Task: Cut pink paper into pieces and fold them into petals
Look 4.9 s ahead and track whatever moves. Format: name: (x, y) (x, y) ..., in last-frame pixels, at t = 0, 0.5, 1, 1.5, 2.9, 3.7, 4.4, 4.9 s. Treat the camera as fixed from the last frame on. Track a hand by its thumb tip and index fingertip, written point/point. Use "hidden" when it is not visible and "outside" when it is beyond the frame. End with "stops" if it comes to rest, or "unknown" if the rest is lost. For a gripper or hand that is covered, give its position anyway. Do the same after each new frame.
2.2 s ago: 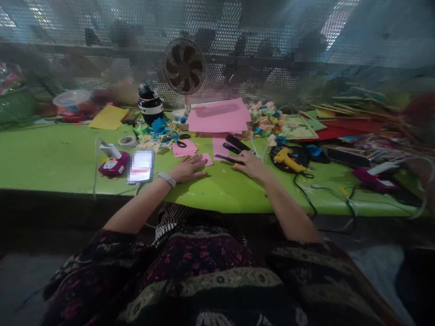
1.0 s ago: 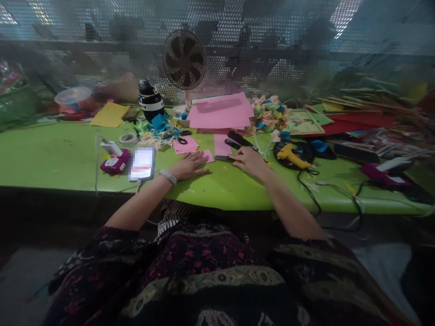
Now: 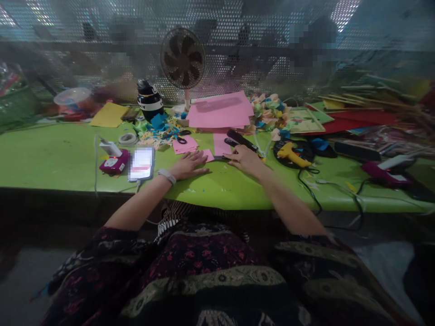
yellow and black utility knife: (232, 159) (232, 161) (236, 164) (234, 162) (224, 165) (251, 165) (260, 167) (260, 167)
small folded pink paper: (207, 156) (207, 156) (205, 157) (206, 157) (205, 157) (205, 157) (178, 136) (182, 145)
right hand: (228, 162)/(223, 157) (227, 163)/(221, 157) (231, 167)/(229, 160) (232, 165)/(228, 161) (221, 168)/(215, 163) (250, 164)/(247, 161) (184, 140)/(183, 139) (186, 141)/(183, 143)

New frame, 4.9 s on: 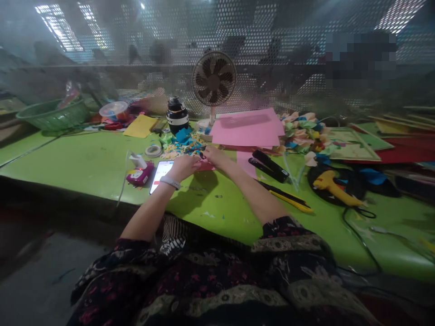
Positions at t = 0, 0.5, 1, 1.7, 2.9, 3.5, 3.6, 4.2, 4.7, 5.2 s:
small folded pink paper: (203, 161) (207, 160) (205, 161) (212, 161) hidden hidden hidden hidden hidden hidden
pink paper strip: (246, 164) (246, 164) (246, 164) (243, 160) (222, 160) (218, 157) (220, 154) (223, 155) (227, 157) (228, 154)
small black scissors: (202, 154) (205, 146) (206, 151) (207, 162) stops
left hand: (198, 165)/(198, 164) (201, 162)/(203, 161) (205, 169)/(204, 166) (209, 160)/(205, 164) (221, 157)/(219, 159) (221, 155)/(220, 154) (222, 154)/(223, 153) (229, 162)/(227, 154) (231, 165)/(229, 154) (230, 166)/(229, 156)
right hand: (207, 157)/(203, 158) (208, 151)/(205, 150) (206, 154)/(204, 153) (244, 174)/(243, 172) (241, 165)/(226, 156) (227, 171)/(224, 172) (226, 166)/(228, 170) (228, 162)/(237, 163) (231, 160)/(235, 163) (230, 163)/(233, 166)

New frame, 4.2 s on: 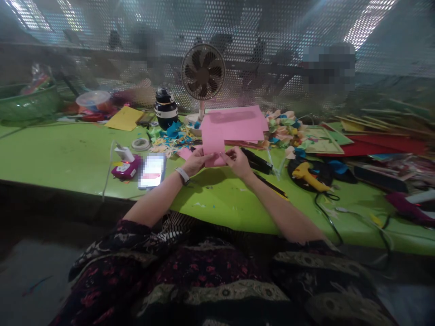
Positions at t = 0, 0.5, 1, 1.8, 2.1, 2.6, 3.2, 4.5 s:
pink paper strip: (213, 148) (217, 150) (218, 147) (219, 148) (220, 153) (220, 154) (216, 149) (220, 150)
left hand: (219, 154)/(217, 147) (221, 156)/(219, 146) (220, 158)/(218, 149) (222, 168)/(220, 158) (223, 168)/(220, 162) (222, 168)/(219, 162) (221, 164)/(216, 158) (217, 161)/(212, 141)
right hand: (218, 154)/(226, 155) (221, 152)/(224, 155) (219, 155)/(223, 158) (220, 152)/(225, 157) (221, 151)/(226, 157) (220, 151)/(226, 157) (215, 160)/(221, 165) (217, 162)/(220, 161)

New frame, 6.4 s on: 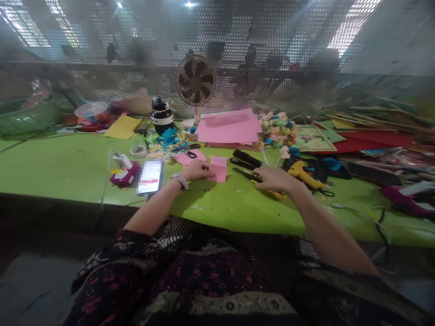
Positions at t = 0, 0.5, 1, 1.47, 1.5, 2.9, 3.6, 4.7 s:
yellow and black utility knife: (262, 183) (257, 169) (250, 177) (252, 181) (251, 181) (248, 186) (249, 183) (245, 184)
left hand: (215, 176)/(206, 177) (217, 180)/(213, 176) (218, 177)/(213, 177) (216, 174)/(214, 159) (215, 172)/(214, 156) (221, 193)/(221, 173) (211, 176)/(218, 173) (216, 184)/(220, 178)
right hand: (255, 183)/(252, 175) (254, 173)/(251, 168) (241, 181)/(236, 172) (249, 185)/(246, 181) (249, 185)/(246, 181) (241, 189)/(238, 186) (247, 186)/(242, 182) (247, 186)/(242, 183)

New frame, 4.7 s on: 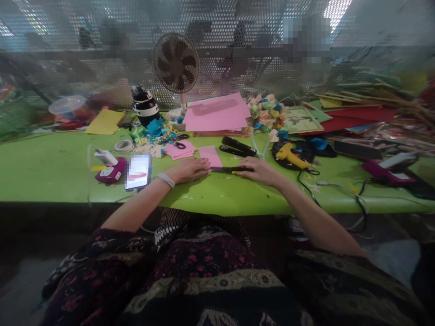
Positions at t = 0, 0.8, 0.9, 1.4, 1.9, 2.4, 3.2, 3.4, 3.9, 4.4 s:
yellow and black utility knife: (233, 170) (247, 168) (248, 168) (258, 167) stops
pink paper strip: (210, 158) (212, 171) (212, 171) (212, 171) (212, 171) (212, 171) (207, 162) (206, 158) (196, 154) (203, 159)
small pink paper square: hidden (207, 160) (206, 160) (179, 151) (178, 150) (181, 151) (186, 149) (186, 149) hidden hidden
left hand: (206, 172)/(211, 166) (204, 168)/(206, 160) (201, 164)/(202, 156) (170, 150)/(169, 145) (170, 149)/(171, 149) (172, 147)/(172, 143) (178, 144)/(181, 144) (191, 146)/(188, 155) (198, 149)/(193, 154) (201, 159)/(197, 161)
right hand: (237, 172)/(233, 170) (213, 157)/(211, 154) (210, 155)/(209, 153) (185, 150)/(183, 148) (180, 144)/(181, 145) (181, 140)/(181, 142) (214, 170)/(211, 169) (213, 165)/(211, 165) (205, 169)/(200, 165) (205, 155)/(205, 155)

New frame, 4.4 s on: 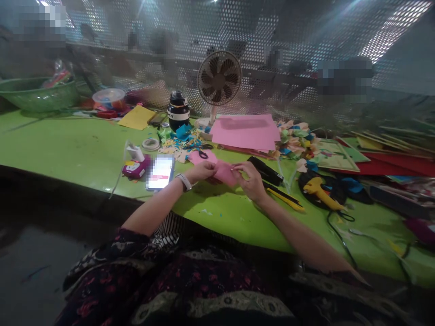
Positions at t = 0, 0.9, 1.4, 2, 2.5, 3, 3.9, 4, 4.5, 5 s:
pink paper strip: (225, 174) (197, 154) (193, 153) (190, 152) (181, 155) (181, 154) stops
small black scissors: (203, 154) (203, 154) (204, 154) (198, 143) (200, 152) stops
large pink paper sheet: (245, 132) (245, 132) (245, 132) (245, 132) (246, 130) (228, 119) (232, 185) (235, 183) (231, 183) (226, 182)
left hand: (225, 174)/(220, 175) (198, 146)/(193, 154) unknown
right hand: (231, 171)/(230, 171) (226, 149)/(226, 153) (204, 156)/(204, 156) (204, 146)/(201, 148) (229, 144)/(226, 140) (237, 138)/(232, 138) (254, 198)/(253, 204) (254, 195)/(255, 201) (253, 192)/(257, 197) (237, 204)/(235, 184)

